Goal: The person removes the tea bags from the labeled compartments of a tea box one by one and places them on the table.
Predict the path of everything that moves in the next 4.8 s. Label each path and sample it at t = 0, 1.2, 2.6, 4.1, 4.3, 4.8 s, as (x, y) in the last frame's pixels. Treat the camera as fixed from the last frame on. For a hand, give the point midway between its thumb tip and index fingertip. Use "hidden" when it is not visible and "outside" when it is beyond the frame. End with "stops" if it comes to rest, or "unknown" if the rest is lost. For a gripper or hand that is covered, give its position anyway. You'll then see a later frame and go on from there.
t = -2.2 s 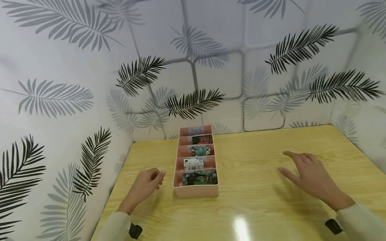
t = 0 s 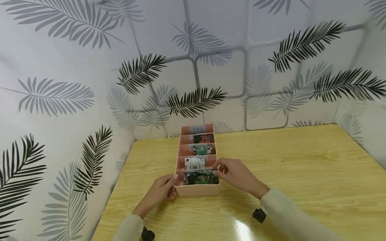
green and black tea bag: (200, 179) (200, 179) (200, 175) (213, 159) (217, 158) (224, 156)
right hand: (212, 167) (209, 174) (207, 167) (222, 153) (225, 152) (233, 150)

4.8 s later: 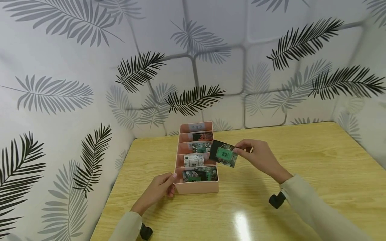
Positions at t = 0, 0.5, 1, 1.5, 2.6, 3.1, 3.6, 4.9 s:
green and black tea bag: (223, 154) (234, 153) (248, 152) (265, 153) (285, 167) (290, 170) stops
right hand: (231, 148) (242, 148) (255, 147) (268, 149) (286, 160) (291, 164) (293, 164) (271, 156)

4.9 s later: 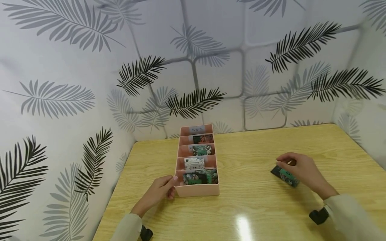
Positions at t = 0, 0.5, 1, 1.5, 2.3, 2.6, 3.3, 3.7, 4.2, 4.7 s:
right hand: (271, 158) (260, 157) (249, 156) (237, 158) (213, 166) (208, 169) (204, 172) (204, 175) (200, 175) (202, 170)

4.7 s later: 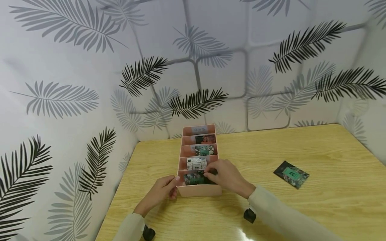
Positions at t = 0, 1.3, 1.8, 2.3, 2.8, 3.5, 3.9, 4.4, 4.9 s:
green and black tea bag: (197, 179) (207, 165) (212, 162) (222, 160) (234, 159) (258, 164) (265, 166) (271, 170) (274, 173)
right hand: (204, 171) (216, 157) (222, 155) (231, 153) (242, 153) (264, 157) (271, 159) (276, 163) (280, 165)

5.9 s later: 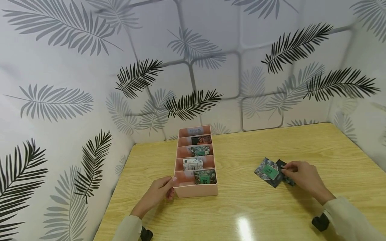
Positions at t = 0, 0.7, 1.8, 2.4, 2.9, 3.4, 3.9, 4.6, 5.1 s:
green and black tea bag: (269, 173) (266, 174) (251, 169) (234, 159) (227, 158) (229, 160) stops
right hand: (277, 166) (274, 168) (255, 154) (235, 146) (227, 148) (232, 148) (241, 153) (229, 157) (216, 161)

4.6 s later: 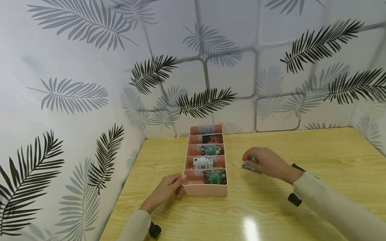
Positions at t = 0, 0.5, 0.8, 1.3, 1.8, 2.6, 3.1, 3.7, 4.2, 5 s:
green and black tea bag: (215, 177) (215, 177) (215, 177) (215, 177) (215, 177) (213, 173) (215, 167) (225, 157) (244, 159) (273, 161)
right hand: (241, 159) (227, 162) (219, 165) (217, 167) (218, 170) (216, 164) (220, 157) (233, 149) (250, 148) (276, 150)

